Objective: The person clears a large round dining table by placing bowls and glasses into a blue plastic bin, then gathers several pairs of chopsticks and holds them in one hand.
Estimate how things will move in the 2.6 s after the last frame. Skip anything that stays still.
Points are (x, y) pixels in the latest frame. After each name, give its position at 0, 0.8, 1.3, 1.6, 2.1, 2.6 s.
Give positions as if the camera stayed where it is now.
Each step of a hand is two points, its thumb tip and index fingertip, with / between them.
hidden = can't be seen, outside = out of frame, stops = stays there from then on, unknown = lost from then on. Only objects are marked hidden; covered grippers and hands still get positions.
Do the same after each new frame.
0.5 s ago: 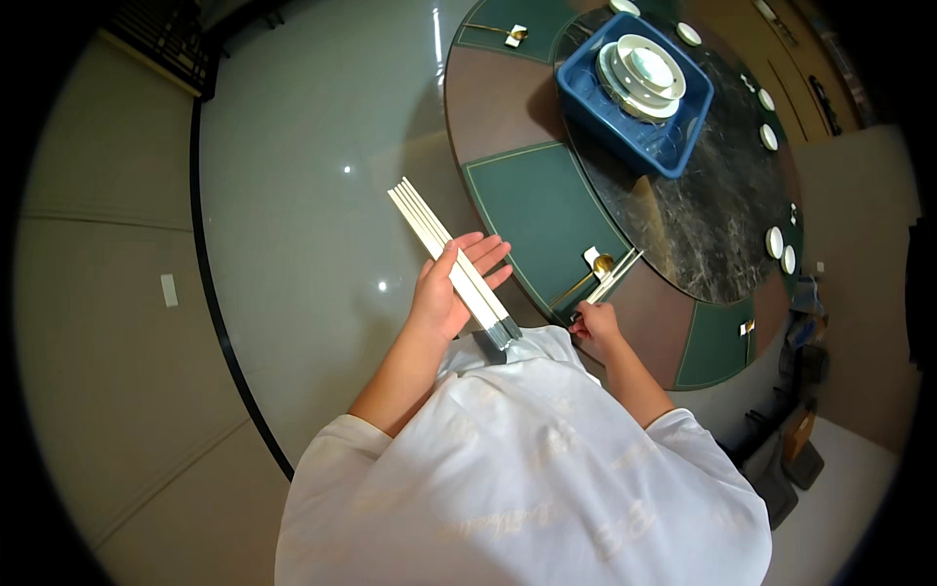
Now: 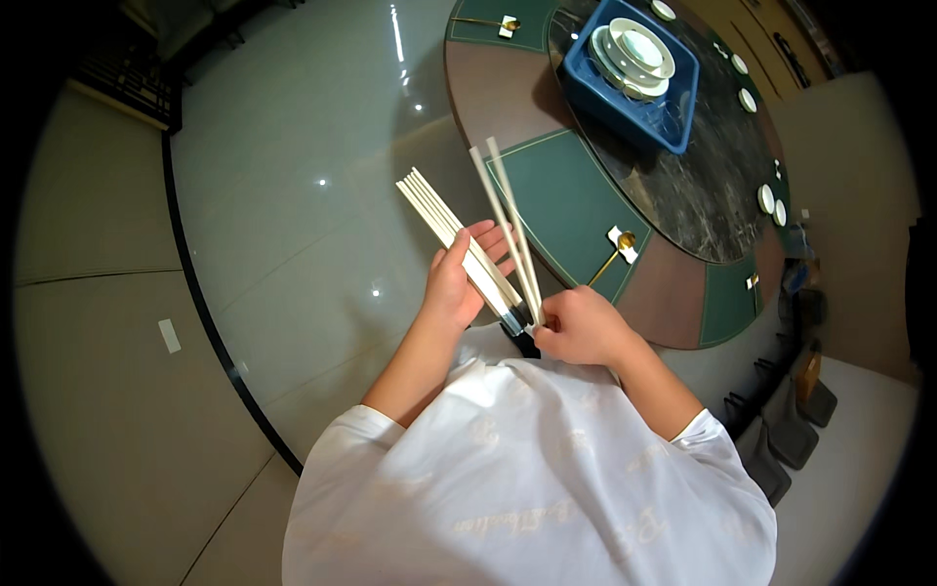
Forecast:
bundle of white chopsticks with dark ends: (463, 252) (447, 248) (469, 184) (506, 147) (575, 109) (582, 88)
pair of white chopsticks with dark ends: (512, 237) (476, 267) (496, 202) hidden hidden hidden
left hand: (463, 227)/(491, 222) (443, 222)/(481, 217) (472, 153)/(501, 157) (503, 114)/(525, 118) (573, 77)/(586, 86) (589, 68)/(602, 83)
right hand: (543, 333)/(554, 333) (543, 367)/(555, 368) (558, 296)/(569, 299) (601, 206)/(595, 232) (660, 170)/(635, 153) (649, 153)/(625, 135)

